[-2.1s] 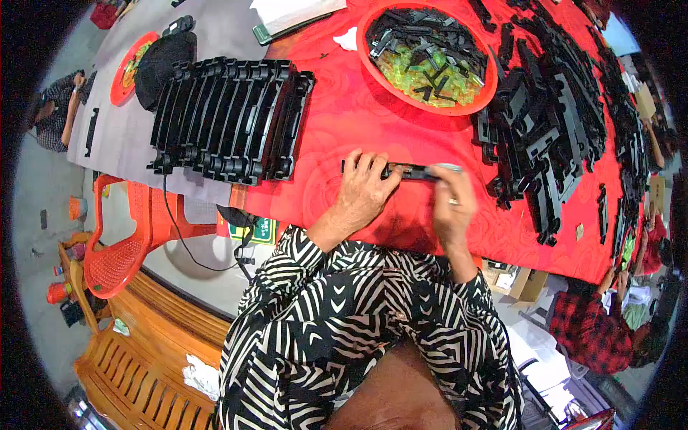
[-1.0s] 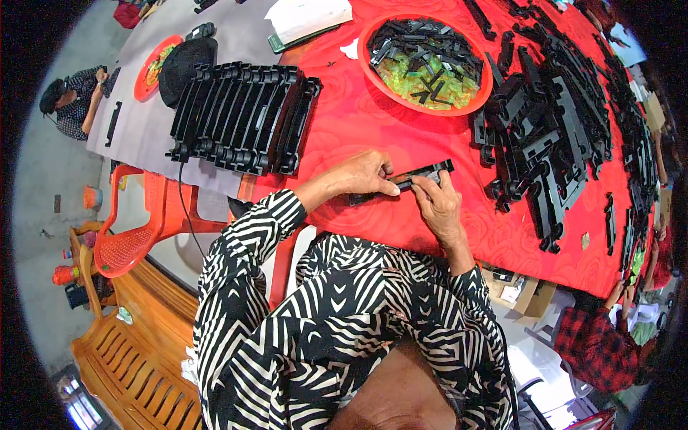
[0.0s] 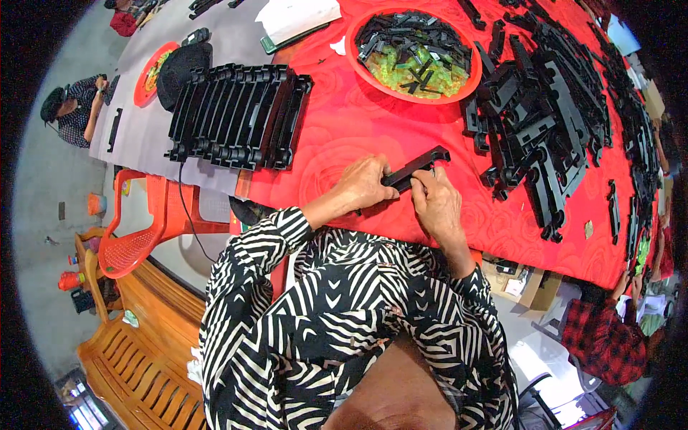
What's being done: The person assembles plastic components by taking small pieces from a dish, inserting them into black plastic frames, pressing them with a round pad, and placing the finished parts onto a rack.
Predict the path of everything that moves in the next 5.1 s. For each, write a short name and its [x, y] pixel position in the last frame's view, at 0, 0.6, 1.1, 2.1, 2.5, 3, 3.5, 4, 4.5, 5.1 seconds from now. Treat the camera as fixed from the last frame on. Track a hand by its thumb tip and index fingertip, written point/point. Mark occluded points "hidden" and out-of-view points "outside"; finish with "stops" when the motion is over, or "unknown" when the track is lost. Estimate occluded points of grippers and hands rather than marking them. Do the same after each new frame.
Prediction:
long black plastic frame: [400, 180] [403, 184] [414, 180] [397, 165] [398, 170] [399, 168] [399, 168] [400, 167] [398, 169] [395, 177]
small translucent yellow-green insert: hidden hidden [405, 167] [403, 184] [400, 167] hidden hidden hidden [397, 167] [394, 172]
left hand: [394, 196]/[382, 177] [394, 178]/[397, 176] [402, 172]/[406, 171] [399, 201]/[388, 186] [385, 193]/[376, 162] [392, 186]/[390, 164] [393, 186]/[396, 167] [393, 185]/[385, 167] [386, 184]/[378, 167] [390, 183]/[380, 180]
right hand: [415, 182]/[417, 174] [418, 180]/[419, 173] [429, 170]/[428, 169] [414, 177]/[416, 175] [409, 161]/[414, 161] [410, 158]/[416, 162] [407, 170]/[413, 173] [409, 166]/[414, 163] [411, 166]/[413, 164] [407, 168]/[406, 165]

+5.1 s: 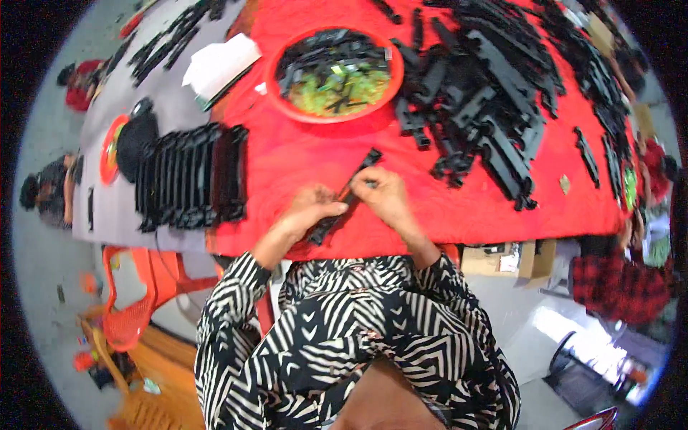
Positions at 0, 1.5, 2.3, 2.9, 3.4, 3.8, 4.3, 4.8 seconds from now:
awl with round gray padded handle: [371, 184] [373, 211] [371, 193] [369, 178] [361, 186] [372, 173] [362, 177] [355, 180]
left hand: [343, 206]/[334, 205] [338, 195]/[337, 190] [341, 192]/[329, 188] [343, 192]/[333, 189] [344, 193]/[335, 192] [344, 190]/[335, 187] [344, 191]/[334, 188] [328, 211]/[318, 197]
right hand: [355, 186]/[355, 183] [366, 205]/[362, 184] [371, 201]/[363, 183] [376, 170]/[363, 153] [370, 176]/[355, 167] [378, 164]/[363, 156] [371, 164]/[356, 156] [361, 170]/[346, 163]

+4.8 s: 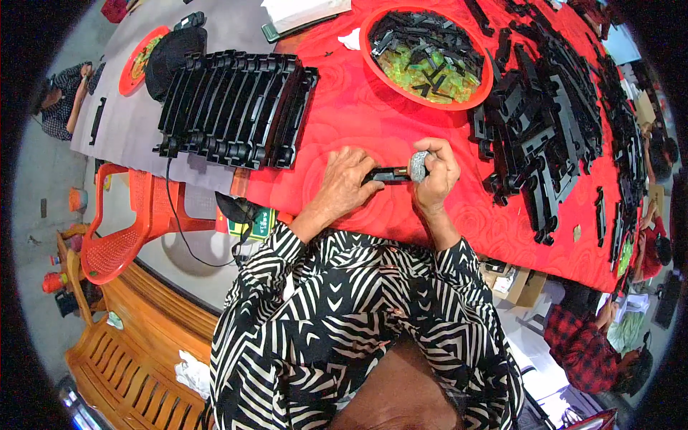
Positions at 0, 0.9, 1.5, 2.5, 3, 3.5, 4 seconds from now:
long black plastic frame: [389, 174] [389, 175] [403, 173] [390, 157] [393, 156] [392, 156] [384, 154]
awl with round gray padded handle: [419, 166] [432, 159] [437, 168] [478, 150] hidden hidden hidden
small translucent yellow-green insert: [399, 172] [404, 172] [409, 171] [391, 154] [392, 153] [394, 152] hidden
small black plastic insert: hidden hidden hidden hidden hidden [440, 85] [406, 151]
left hand: [378, 186]/[374, 168] [382, 186]/[377, 169] [390, 183]/[394, 174] [376, 170]/[379, 157] [379, 167]/[380, 159] [385, 169]/[381, 154] [398, 154]/[400, 143]
right hand: [428, 158]/[417, 146] [437, 150]/[426, 140] [448, 158]/[438, 145] [473, 143]/[475, 137] [444, 80]/[446, 73] [440, 87]/[450, 77] [408, 156]/[422, 149]

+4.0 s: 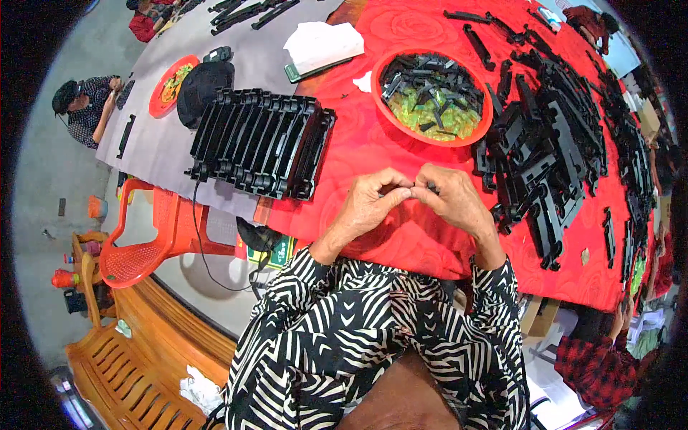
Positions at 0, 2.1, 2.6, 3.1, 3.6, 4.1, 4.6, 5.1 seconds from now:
awl with round gray padded handle: hidden [422, 193] [446, 200] [442, 185] [437, 170] stops
small black plastic insert: [413, 187] [402, 192] [405, 189] [404, 190] [404, 190] [400, 192] [407, 190] [410, 190]
left hand: [405, 190]/[407, 180] [382, 204]/[392, 193] [382, 201]/[391, 190] [380, 203]/[390, 190] [380, 205]/[389, 191] [385, 204]/[389, 193] [382, 201]/[398, 190] [389, 204]/[395, 194]
right hand: [414, 192]/[427, 185] [411, 186]/[421, 192] [435, 189]/[437, 192] [421, 204]/[420, 189] [421, 184]/[426, 178] [411, 186]/[417, 184] [413, 178]/[417, 173] [443, 160]/[432, 149]

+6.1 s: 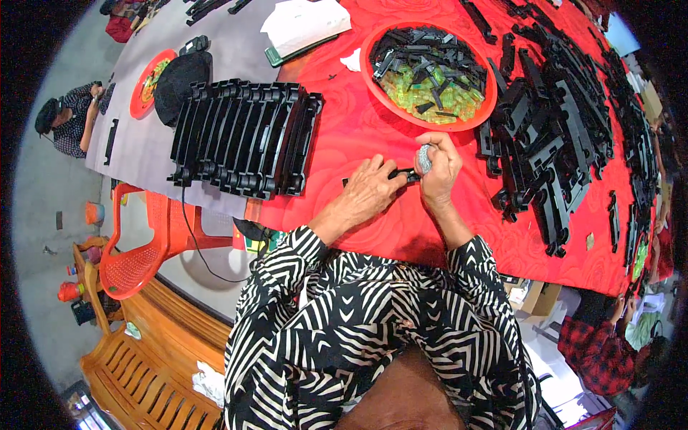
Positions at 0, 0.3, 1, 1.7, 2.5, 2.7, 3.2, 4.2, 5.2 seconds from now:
awl with round gray padded handle: [425, 159] [418, 156] [424, 155] [444, 200] [487, 203] [470, 193] [431, 179] [431, 177] [425, 176]
left hand: [396, 189]/[401, 178] [397, 188]/[402, 177] [397, 188]/[407, 174] [407, 199]/[407, 186] [391, 191]/[392, 180] [392, 186]/[389, 179] [396, 193]/[392, 186] [399, 192]/[399, 187] [402, 193]/[399, 185]
right hand: [433, 148]/[420, 142] [425, 146]/[412, 142] [432, 143]/[420, 138] [448, 183]/[442, 180] [496, 187]/[491, 180] [480, 175]/[473, 168] [441, 170]/[433, 154] [439, 165]/[428, 157] [434, 165]/[421, 156]

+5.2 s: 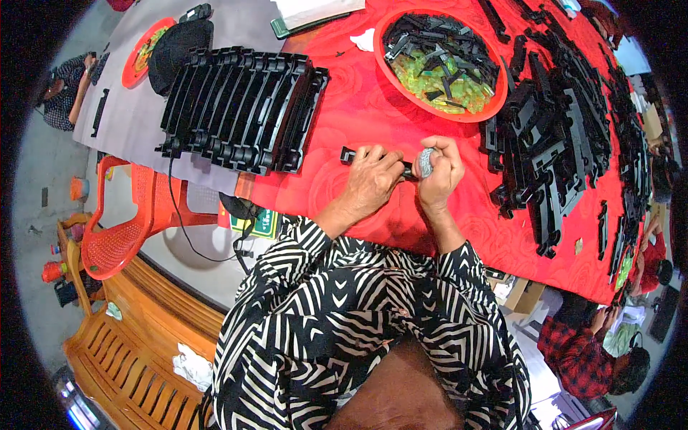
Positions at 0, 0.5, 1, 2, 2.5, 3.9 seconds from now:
long black plastic frame: [397, 167] [400, 163] [396, 166] [393, 168] [396, 169] [181, 93]
awl with round gray padded handle: [427, 162] [429, 157] [454, 160] [409, 163] [405, 168] [421, 191]
left hand: [400, 178]/[398, 170] [400, 173]/[397, 163] [388, 173]/[388, 160] [379, 176]/[381, 169] [389, 177]/[389, 170] [204, 109]/[195, 111]
right hand: [437, 152]/[425, 142] [439, 148]/[428, 139] [467, 148]/[459, 140] [415, 159]/[406, 144] [413, 160]/[399, 150] [427, 182]/[416, 171]

